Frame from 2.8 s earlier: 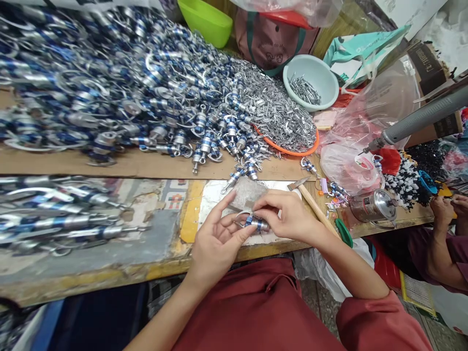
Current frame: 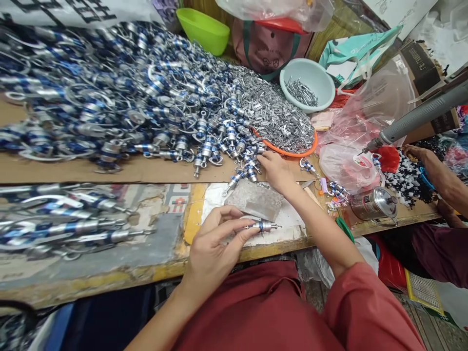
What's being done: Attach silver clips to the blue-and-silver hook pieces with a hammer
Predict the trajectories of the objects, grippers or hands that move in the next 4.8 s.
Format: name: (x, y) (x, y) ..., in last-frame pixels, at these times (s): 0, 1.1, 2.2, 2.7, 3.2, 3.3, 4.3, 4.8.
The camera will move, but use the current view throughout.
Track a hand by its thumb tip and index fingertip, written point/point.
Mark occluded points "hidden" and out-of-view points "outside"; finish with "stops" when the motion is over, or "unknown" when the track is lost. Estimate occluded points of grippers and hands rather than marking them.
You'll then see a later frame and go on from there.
wooden-handled hammer: (314, 201) (314, 201) (314, 201) (314, 201) (314, 201) (314, 201) (298, 218) (298, 221)
left hand: (253, 226)/(256, 224) (252, 222)/(254, 217) (260, 224)/(241, 195) (262, 225)/(239, 195) (261, 226)/(240, 194) (261, 227)/(240, 194) (260, 225)/(240, 194) (265, 225)/(241, 194)
right hand: (266, 165)/(256, 163) (258, 226)/(254, 218) (278, 175)/(271, 172) (285, 173)/(277, 172) (266, 216)/(259, 219) (259, 217)/(250, 219) (304, 228)/(293, 210) (300, 229)/(289, 209)

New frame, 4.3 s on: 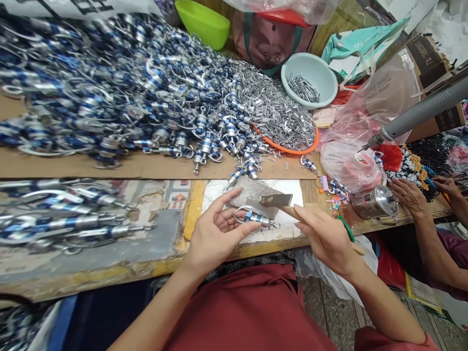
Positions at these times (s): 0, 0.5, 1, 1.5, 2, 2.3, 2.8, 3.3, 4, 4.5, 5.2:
wooden-handled hammer: (298, 215) (299, 218) (306, 217) (314, 216) (324, 214) stops
blue-and-silver hook piece: (235, 177) (235, 177) (235, 177) (235, 164) (232, 157) (250, 206) (252, 207) (259, 210) (259, 215) (257, 218) (255, 218)
small silver clip: hidden hidden hidden hidden (277, 157) (256, 201) (253, 205) hidden hidden hidden hidden
left hand: (260, 221)/(240, 190) (265, 222)/(242, 191) (178, 194)/(158, 175) (241, 172)/(237, 163) (234, 155)/(225, 132) (257, 214)/(252, 200) (252, 211)/(256, 199) (256, 213)/(256, 207) (257, 217)/(257, 220) (259, 220)/(248, 193) (260, 221)/(239, 190)
right hand: (304, 226)/(293, 207) (300, 226)/(290, 206) (292, 179)/(289, 172) (271, 159)/(266, 156) (284, 159)/(282, 156) (259, 200)/(256, 203) (254, 203)/(253, 208) (259, 214)/(255, 208) (271, 229)/(255, 232) (272, 202)/(268, 202) (269, 208)/(258, 215)

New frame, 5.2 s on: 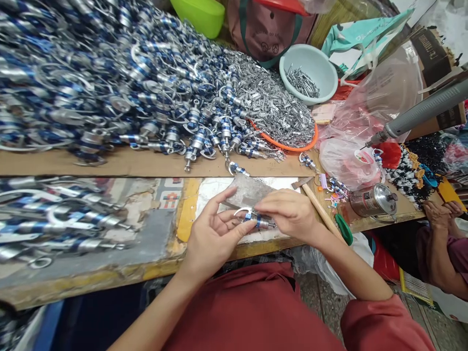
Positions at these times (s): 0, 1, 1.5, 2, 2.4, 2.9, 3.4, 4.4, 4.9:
wooden-handled hammer: (321, 212) (321, 212) (321, 212) (318, 206) (305, 211) (297, 224) (305, 219) (321, 210) (321, 210)
left hand: (258, 221)/(236, 189) (260, 224)/(237, 189) (257, 222)/(236, 189) (259, 218)/(241, 186) (259, 218)/(239, 187) (260, 216)/(240, 186) (256, 216)/(254, 214) (255, 214)/(253, 197) (253, 215)/(251, 215)
right hand: (268, 208)/(256, 215) (251, 219)/(247, 219) (256, 211)/(249, 215) (308, 197)/(314, 186) (306, 220)/(300, 199) (303, 233)/(291, 212) (294, 172)/(287, 166) (263, 206)/(250, 208) (274, 221)/(262, 224)

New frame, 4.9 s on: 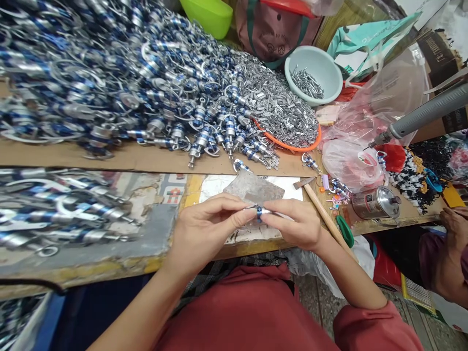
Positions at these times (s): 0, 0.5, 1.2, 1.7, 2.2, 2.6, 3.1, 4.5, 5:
left hand: (253, 213)/(252, 213) (256, 219)/(259, 221) (260, 216)/(239, 187) (256, 216)/(226, 188) (255, 215)/(226, 188) (256, 216)/(227, 188) (256, 216)/(227, 187) (255, 215)/(251, 207) (256, 214)/(258, 214)
right hand: (274, 220)/(263, 222) (276, 228)/(259, 225) (280, 167)/(272, 155) (271, 183)/(267, 185) (263, 206)/(257, 212) (249, 204)/(244, 204) (314, 206)/(313, 204) (316, 201)/(314, 192) (281, 156)/(274, 158)

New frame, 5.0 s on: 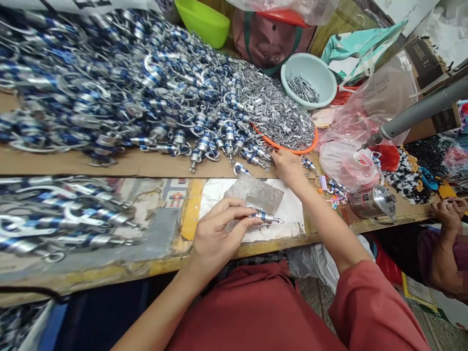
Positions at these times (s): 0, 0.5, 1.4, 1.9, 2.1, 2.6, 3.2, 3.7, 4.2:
wooden-handled hammer: (318, 207) (317, 209) (317, 209) (317, 209) (317, 209) (317, 209) (317, 209) (317, 209) (304, 207)
left hand: (255, 215)/(257, 215) (255, 218)/(250, 196) (256, 217)/(261, 222) (262, 224)/(249, 197) (266, 221)/(241, 189) (263, 221)/(233, 184) (260, 219)/(232, 183) stops
right hand: (278, 159)/(272, 161) (265, 206)/(259, 209) (276, 225)/(260, 228) (274, 189)/(268, 192) (279, 163)/(273, 165) (283, 164)/(275, 160) (268, 204)/(266, 207) (278, 189)/(268, 188) (306, 217)/(298, 198)

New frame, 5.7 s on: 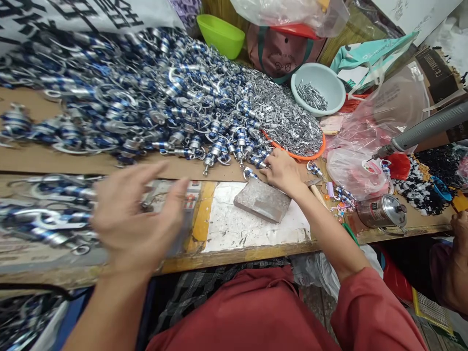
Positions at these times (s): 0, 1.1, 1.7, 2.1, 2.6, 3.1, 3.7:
blue-and-silver hook piece: (251, 175) (260, 209) (256, 209) (260, 214) (262, 223) stops
small silver clip: hidden (284, 167) (257, 210) hidden hidden hidden hidden
left hand: (184, 187)/(157, 160) (255, 214)/(257, 203) (259, 213)/(258, 202) (257, 218)/(254, 214) (260, 222)/(260, 225) (264, 221)/(251, 196) (265, 221)/(245, 192)
right hand: (264, 169)/(267, 167) (286, 170)/(280, 167) (265, 208)/(258, 211) (273, 227)/(260, 229) (274, 227)/(258, 229) (282, 186)/(276, 189) (281, 197)/(274, 199)

